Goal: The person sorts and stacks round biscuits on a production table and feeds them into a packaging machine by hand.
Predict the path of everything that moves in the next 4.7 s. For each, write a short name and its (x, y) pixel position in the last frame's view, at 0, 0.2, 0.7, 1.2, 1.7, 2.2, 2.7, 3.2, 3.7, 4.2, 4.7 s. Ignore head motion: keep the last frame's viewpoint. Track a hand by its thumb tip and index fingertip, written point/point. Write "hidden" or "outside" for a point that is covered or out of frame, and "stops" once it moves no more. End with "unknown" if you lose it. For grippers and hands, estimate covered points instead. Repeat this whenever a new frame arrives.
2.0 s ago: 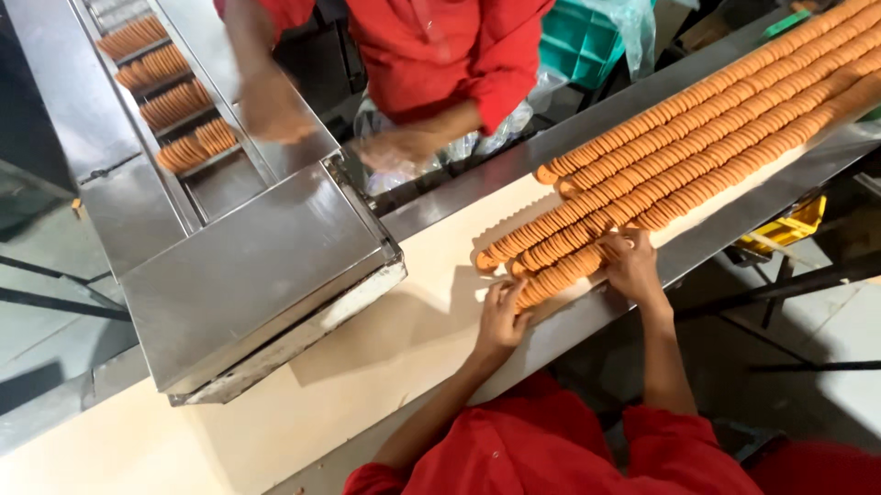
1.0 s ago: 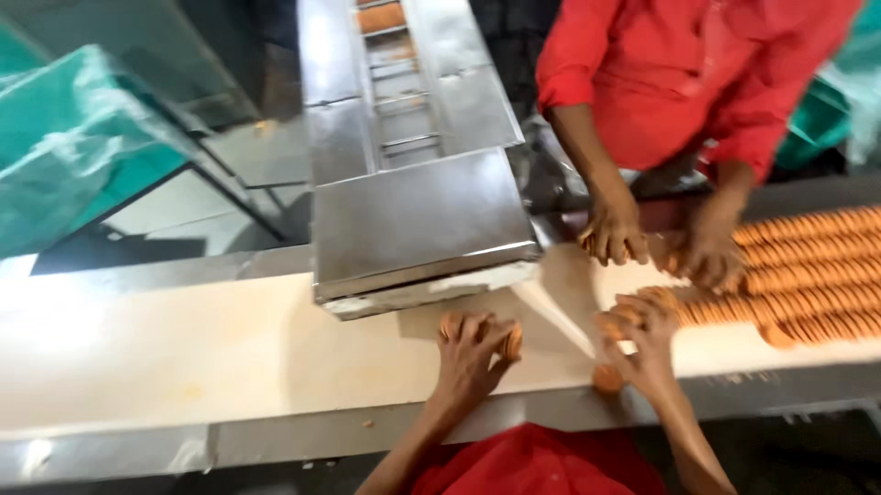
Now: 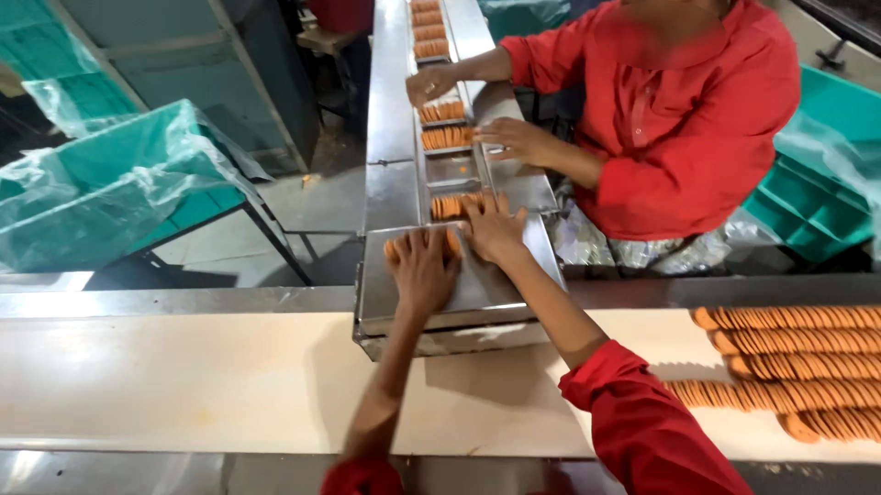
stack of round biscuits: (421, 247) (444, 194) (514, 150) (514, 150) (514, 150) hidden hidden hidden hidden hidden hidden
stack of round biscuits: (461, 206) (461, 158) (461, 158) (461, 158) (461, 158) hidden hidden hidden hidden hidden hidden
stack of round biscuits: hidden hidden hidden (655, 378) (629, 368) (560, 379) (391, 244) (395, 239) (464, 184) (488, 124) (488, 124)
stack of round biscuits: hidden hidden hidden (721, 378) (699, 384) (715, 395) (485, 219) (447, 206) (464, 131) stops
loose round biscuits: (655, 414) (655, 414) (655, 414) (655, 414) (655, 414) (655, 414) (655, 414) (655, 414) (655, 414) (551, 433) (594, 403)
left hand: (459, 257)/(443, 227) (471, 208)/(459, 181) (495, 229)/(488, 198) (613, 406)/(604, 365) (620, 397)/(626, 353) (573, 414)/(578, 380) (424, 256)/(409, 224) (430, 256)/(417, 225) (484, 217)/(475, 184) (546, 461)/(544, 417) (576, 425)/(575, 384)
right hand: (461, 225)/(464, 198) (487, 231)/(491, 206) (506, 265)/(508, 239) (698, 397)/(708, 359) (696, 409)/(702, 367) (670, 409)/(675, 385) (458, 245)/(452, 219) (462, 231)/(466, 198) (492, 248)/(497, 224) (539, 368)/(530, 333) (580, 415)/(580, 398)

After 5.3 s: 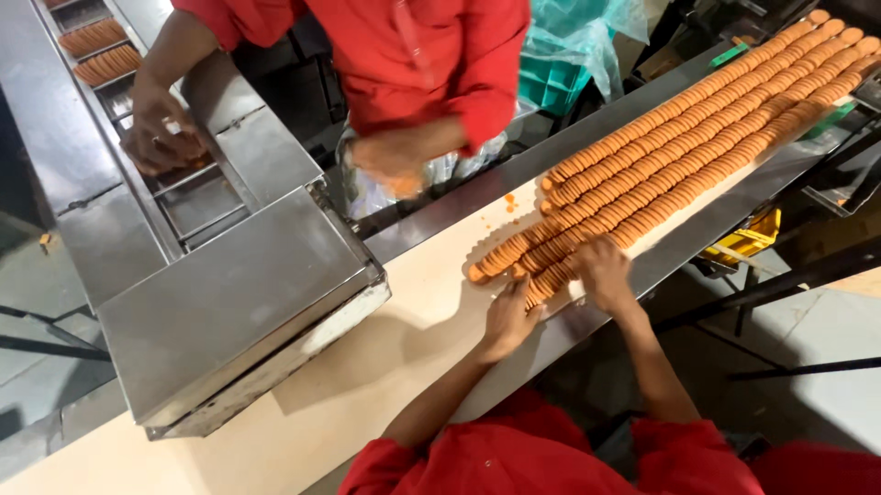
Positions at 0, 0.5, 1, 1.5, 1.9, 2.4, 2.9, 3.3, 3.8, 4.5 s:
stack of round biscuits: (542, 286) (470, 316) (417, 338) (196, 410) (23, 366) (133, 230) (90, 184) (90, 184) hidden hidden
stack of round biscuits: (584, 260) (523, 298) (498, 330) (237, 328) (87, 221) outside outside hidden hidden hidden
round biscuit: hidden hidden hidden (276, 416) (276, 416) (276, 416) (301, 388) (382, 349) (453, 314) hidden
left hand: (544, 306)/(526, 270) (462, 336)/(454, 307) (448, 350)/(442, 321) (299, 373)/(282, 350) (138, 316)/(107, 303) (186, 208)/(175, 196) (330, 369)/(302, 346) (401, 353)/(390, 333) (465, 327)/(456, 298) (479, 301)/(471, 264)
right hand: (577, 267)/(573, 247) (545, 302)/(536, 274) (487, 340)/(486, 316) (315, 302)/(309, 293) (146, 228)/(126, 211) (204, 234)/(196, 210) (363, 353)/(337, 332) (451, 325)/(441, 309) (477, 322)/(449, 275) (559, 259)/(539, 244)

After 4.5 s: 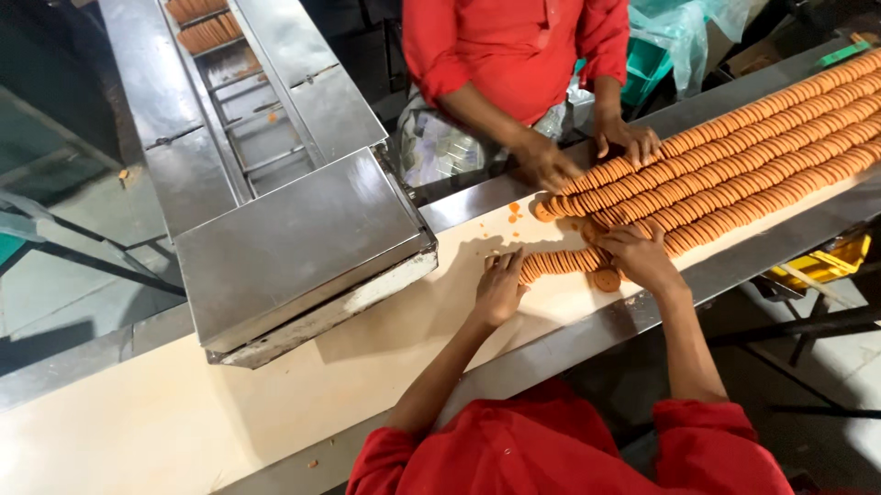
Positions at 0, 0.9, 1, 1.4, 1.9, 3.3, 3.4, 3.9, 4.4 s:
stack of round biscuits: (581, 260) (481, 327) (442, 322) (227, 175) (196, 177) hidden hidden hidden hidden
stack of round biscuits: (526, 267) (415, 336) (365, 352) (164, 292) (169, 311) (359, 378) (360, 386) (360, 398) (284, 205)
left hand: (527, 289)/(524, 251) (454, 354)/(448, 326) (409, 360)/(399, 334) (216, 285)/(188, 261) (225, 301)/(207, 283) (362, 377)/(351, 347) (362, 378)/(353, 355) (368, 392)/(356, 370) (333, 394)/(330, 386)
right hand: (615, 259)/(596, 240) (468, 351)/(458, 317) (437, 353)/(419, 320) (235, 202)/(217, 175) (335, 332)/(304, 296) (384, 391)/(373, 353) (377, 390)/(362, 357) (378, 392)/(362, 370) (264, 244)/(242, 204)

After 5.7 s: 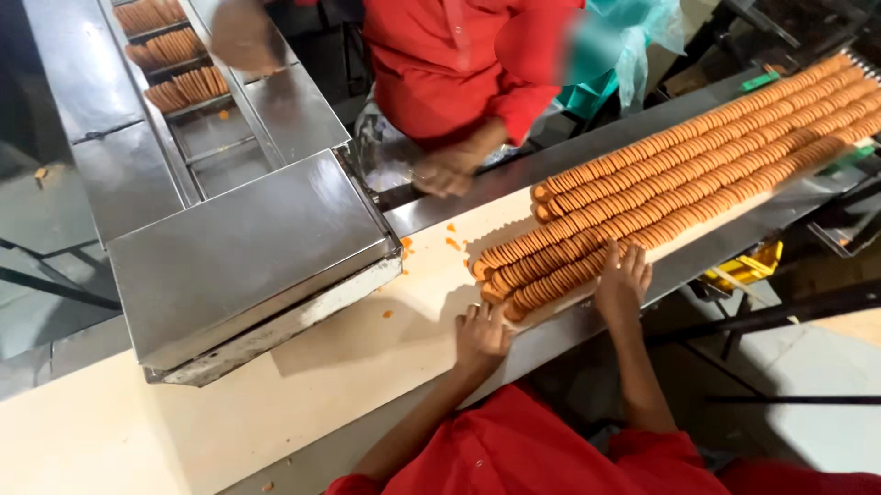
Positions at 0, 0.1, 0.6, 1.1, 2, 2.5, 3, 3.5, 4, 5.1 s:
stack of round biscuits: (531, 296) (530, 296) (477, 326) (371, 368) (73, 239) (137, 49) (137, 49) (137, 49) hidden hidden
stack of round biscuits: (584, 269) (581, 269) (527, 324) (544, 304) (62, 156) (62, 156) (62, 156) hidden hidden hidden
stack of round biscuits: hidden hidden hidden hidden hidden (476, 296) (455, 305) (454, 304) (397, 315) (198, 198)
stack of round biscuits: hidden hidden hidden hidden hidden (519, 271) (507, 280) (506, 296) (534, 283) (208, 170)
left hand: (509, 331)/(505, 302) (516, 332)/(510, 297) (484, 347)/(476, 309) (416, 373)/(405, 342) (193, 212)/(161, 189) (250, 227)/(229, 209) (446, 330)/(433, 296) (454, 322)/(447, 290) (435, 332)/(427, 299) (239, 197)/(220, 176)
right hand: (602, 276)/(612, 240) (600, 277)/(602, 243) (524, 342)/(521, 303) (522, 325)/(516, 305) (212, 154)/(206, 130) (269, 252)/(250, 226) (539, 281)/(531, 257) (511, 314)/(502, 274) (510, 305)/(507, 279) (269, 232)/(263, 196)

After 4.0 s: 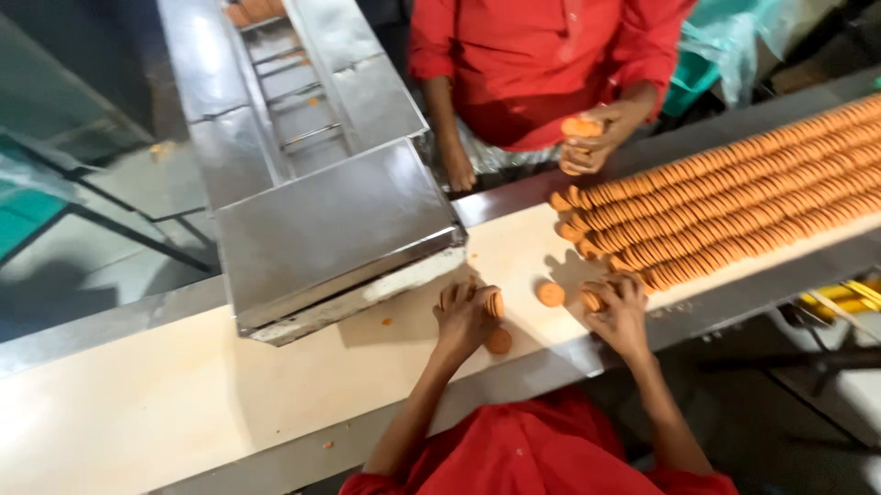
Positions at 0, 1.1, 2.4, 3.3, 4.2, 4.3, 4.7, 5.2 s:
stack of round biscuits: (471, 300) (315, 168) (300, 15) hidden hidden hidden hidden hidden
stack of round biscuits: (611, 294) (324, 145) hidden hidden hidden hidden hidden hidden
stack of round biscuits: hidden hidden hidden (572, 322) (491, 342) (483, 346) (451, 352) (376, 375)
stack of round biscuits: hidden hidden hidden (633, 308) (561, 333) (553, 333) (560, 346) (512, 315)
round biscuit: (498, 341) (498, 341) (560, 326) hidden hidden hidden hidden hidden
left hand: (501, 324)/(499, 291) (346, 172)/(333, 151) (566, 337)/(564, 317) (562, 345)/(553, 302) (531, 367)/(514, 333) (524, 361)/(510, 332) (493, 363)/(491, 349) (420, 381)/(416, 355)
right hand: (581, 312)/(583, 286) (368, 206)/(368, 173) (634, 298)/(638, 279) (648, 318)/(646, 290) (542, 355)/(537, 334) (535, 353)/(528, 334) (543, 353)/(541, 337) (501, 338)/(492, 305)

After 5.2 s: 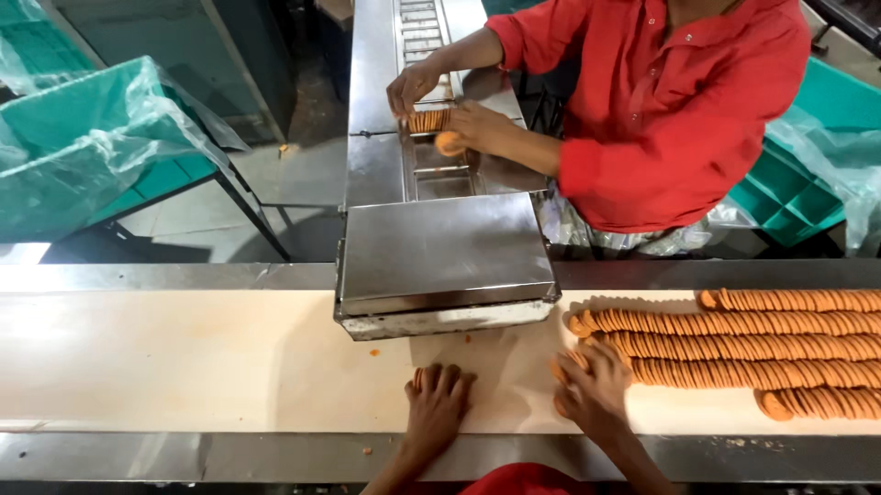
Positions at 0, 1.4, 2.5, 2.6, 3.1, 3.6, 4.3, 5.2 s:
stack of round biscuits: (439, 381) (428, 115) hidden hidden hidden hidden hidden hidden
stack of round biscuits: (588, 362) (423, 83) hidden hidden hidden hidden hidden hidden
stack of round biscuits: hidden hidden (594, 358) (574, 364) (504, 362) (377, 227) (411, 182) (463, 103)
stack of round biscuits: hidden hidden (651, 363) (634, 373) (635, 392) (472, 161) (438, 167) (438, 167)
left hand: (469, 402)/(471, 376) (510, 304)/(504, 272) (577, 380)/(581, 343) (561, 387)/(566, 349) (527, 389)/(525, 358) (417, 240)/(400, 205) (442, 202)/(430, 175) (537, 351)/(540, 328)
right hand: (556, 384)/(556, 350) (550, 321)/(550, 301) (673, 377)/(669, 357) (650, 389)/(644, 361) (614, 406)/(614, 377) (450, 189)/(439, 161) (466, 224)/(473, 200) (735, 379)/(763, 370)

